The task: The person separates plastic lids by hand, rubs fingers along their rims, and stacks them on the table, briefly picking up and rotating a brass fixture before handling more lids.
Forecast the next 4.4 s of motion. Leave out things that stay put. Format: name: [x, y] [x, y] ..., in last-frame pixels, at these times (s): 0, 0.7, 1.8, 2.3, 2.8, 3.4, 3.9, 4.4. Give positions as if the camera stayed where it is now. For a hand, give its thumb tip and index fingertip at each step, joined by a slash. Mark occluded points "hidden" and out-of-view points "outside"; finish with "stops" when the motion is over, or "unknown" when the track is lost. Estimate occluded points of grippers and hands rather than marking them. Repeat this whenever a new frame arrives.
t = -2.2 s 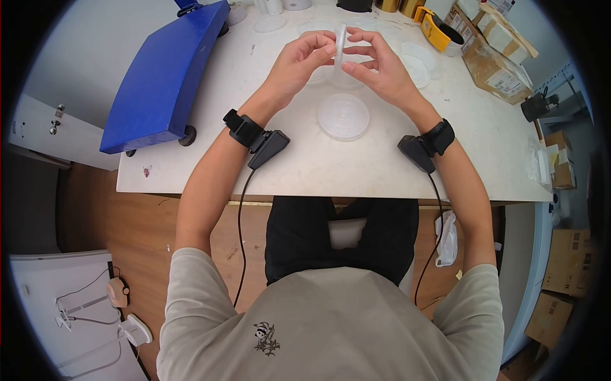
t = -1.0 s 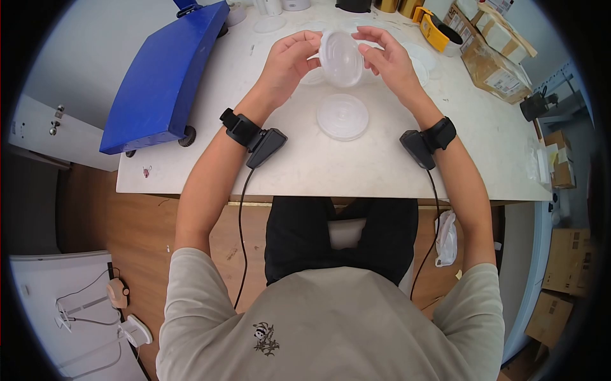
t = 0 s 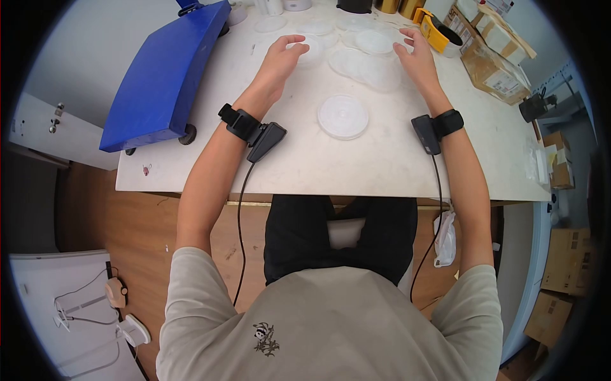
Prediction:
stack of translucent plastic lids: [343, 116] [343, 116] [342, 113] [317, 76] [311, 77] [309, 84] [313, 57] [319, 64]
clear round plastic lid: [383, 77] [383, 77] [383, 77] [383, 77] [376, 85] [374, 87] [369, 77] [378, 79]
left hand: [309, 47]/[307, 42] [297, 42]/[296, 35] [336, 132]/[359, 96] [325, 91]/[318, 61] [327, 94]/[313, 60] [323, 100]/[319, 61] [336, 65]/[309, 26] [340, 80]/[316, 40]
right hand: [394, 43]/[402, 30] [385, 55]/[395, 45] [391, 56]/[403, 52] [385, 55]/[394, 45] [360, 79]/[357, 56] [358, 85]/[357, 54] [358, 83]/[359, 48] [372, 65]/[376, 52]

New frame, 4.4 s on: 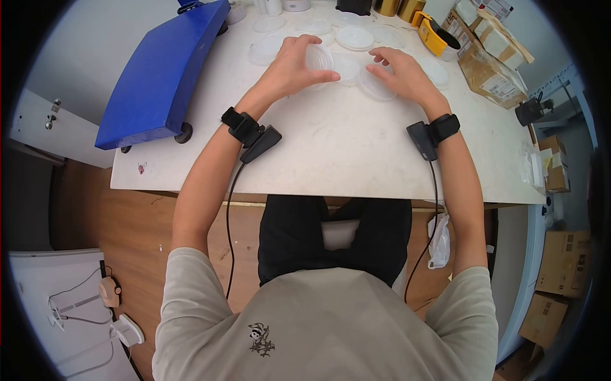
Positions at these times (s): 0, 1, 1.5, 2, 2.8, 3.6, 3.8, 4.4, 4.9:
stack of translucent plastic lids: [317, 65] [323, 76] [326, 76] [332, 79] [336, 81] [336, 84] [335, 83] [321, 60] [303, 50]
clear round plastic lid: [376, 81] [380, 80] [364, 84] [336, 83] [338, 83] [337, 84] [336, 83] hidden hidden
left hand: [338, 81]/[315, 41] [318, 62]/[319, 40] [316, 52]/[319, 41] [325, 56]/[328, 43] [328, 54]/[331, 48] [331, 60]/[335, 50] [329, 59]/[333, 49] [313, 47]/[307, 37] [293, 38]/[284, 31]
right hand: [370, 67]/[374, 54] [378, 60]/[376, 51] [365, 58]/[360, 53] [352, 70]/[352, 68] [351, 68]/[359, 68] [349, 70]/[357, 67] [349, 70]/[357, 68] [365, 62]/[365, 57] [370, 64]/[372, 60]

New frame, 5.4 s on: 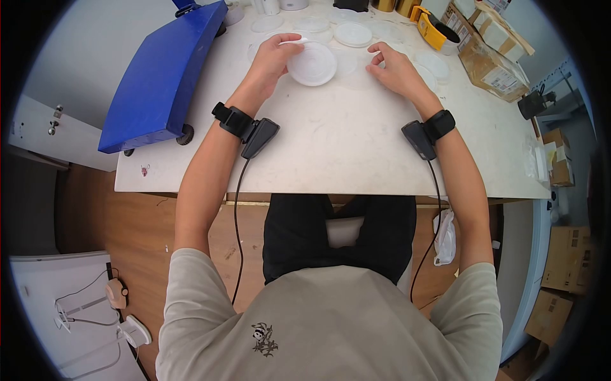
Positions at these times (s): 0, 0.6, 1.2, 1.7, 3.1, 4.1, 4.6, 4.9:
stack of translucent plastic lids: [311, 64] [320, 77] [322, 85] [312, 77] [324, 73] [329, 73] [334, 72] [334, 72]
clear round plastic lid: [360, 70] [352, 76] [328, 87] [334, 97] [359, 82] [335, 76] stops
left hand: [302, 45]/[301, 40] [312, 53]/[312, 48] [319, 59]/[323, 53] [308, 55]/[313, 51] [314, 49]/[316, 41] [316, 50]/[322, 41] stops
right hand: [370, 67]/[372, 52] [365, 58]/[364, 54] [352, 69]/[341, 68] [350, 85]/[357, 85] [358, 69]/[349, 62] [350, 61]/[348, 59] stops

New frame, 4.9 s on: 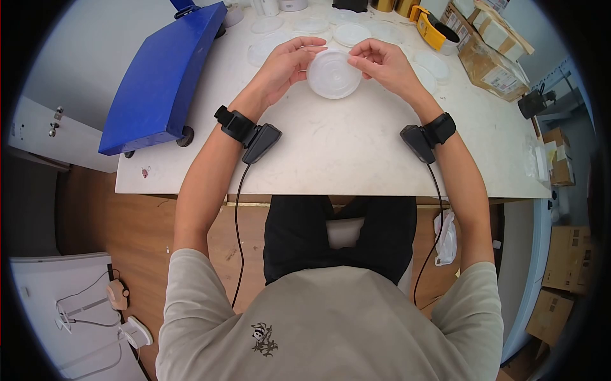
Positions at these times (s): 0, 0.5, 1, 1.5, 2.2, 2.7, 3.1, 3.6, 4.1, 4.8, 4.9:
stack of translucent plastic lids: [333, 73] [333, 75] [333, 74] [335, 72] [314, 54] [315, 54] [301, 49] [304, 53] [316, 63] [320, 62] [322, 62]
clear round plastic lid: [339, 64] [339, 64] [339, 64] [339, 64] [339, 64] [345, 62] [349, 58] [355, 47] [337, 67] [333, 64] [332, 62]
left hand: [315, 51]/[324, 43] [323, 53]/[326, 46] [324, 54]/[326, 46] [331, 71]/[331, 58] [297, 42]/[308, 44] [295, 39]/[307, 42] [282, 36]/[290, 36] [288, 38]/[294, 37] [304, 43]/[314, 43] stops
right hand: [349, 61]/[352, 59] [349, 62]/[350, 58] [348, 61]/[352, 57] [349, 63]/[351, 63] [356, 67]/[351, 60] [361, 58]/[362, 48] [369, 59]/[365, 47] [376, 45]/[370, 29] [356, 67]/[355, 59] [352, 64]/[353, 60] [351, 62]/[353, 60]

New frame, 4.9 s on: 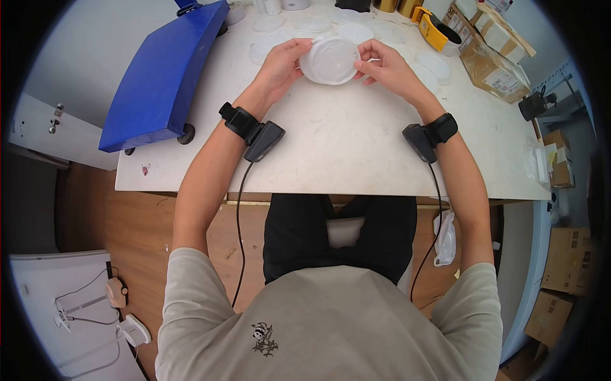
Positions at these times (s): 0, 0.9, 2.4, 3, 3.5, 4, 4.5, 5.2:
left hand: [308, 43]/[318, 44] [309, 43]/[323, 45] [312, 38]/[326, 45] [324, 50]/[326, 46] [323, 51]/[326, 45] [324, 59]/[323, 46] [333, 66]/[331, 53] [324, 43]/[326, 38]

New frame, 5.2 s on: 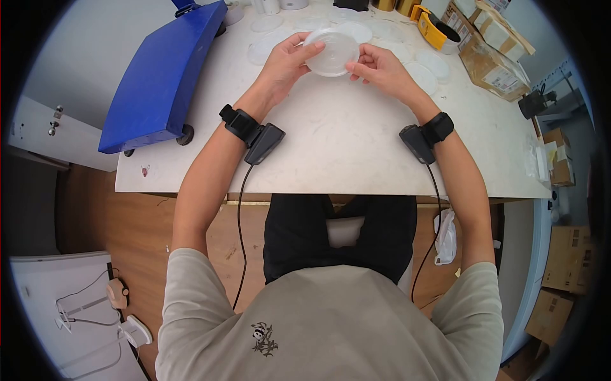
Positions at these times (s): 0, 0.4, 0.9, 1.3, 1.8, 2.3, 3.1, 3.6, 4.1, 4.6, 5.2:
stack of translucent plastic lids: [331, 52] [330, 57] [338, 67] [337, 68] [339, 69] [338, 64] [340, 68] [340, 72] [341, 72] [336, 66] [331, 67]
clear round plastic lid: [422, 78] [422, 78] [422, 78] [422, 78] [422, 78] [422, 78] [422, 78] [422, 78] [422, 78] [422, 78] [401, 85]
left hand: [322, 43]/[324, 38] [319, 43]/[322, 40] [335, 62]/[335, 51] [336, 69]/[338, 58] [336, 72]/[336, 58] [324, 51]/[319, 45] [318, 58]/[320, 50] [323, 52]/[320, 55] [325, 53]/[322, 50] [330, 62]/[325, 52] [329, 56]/[327, 52]
right hand: [346, 66]/[349, 64] [345, 71]/[348, 70] [351, 56]/[348, 52] [351, 57]/[348, 54] [353, 54]/[351, 57] [355, 51]/[352, 53] [353, 52]/[351, 57] [352, 53]/[350, 58] [354, 53]/[350, 59] [404, 43]/[410, 41] [401, 68]/[403, 66]

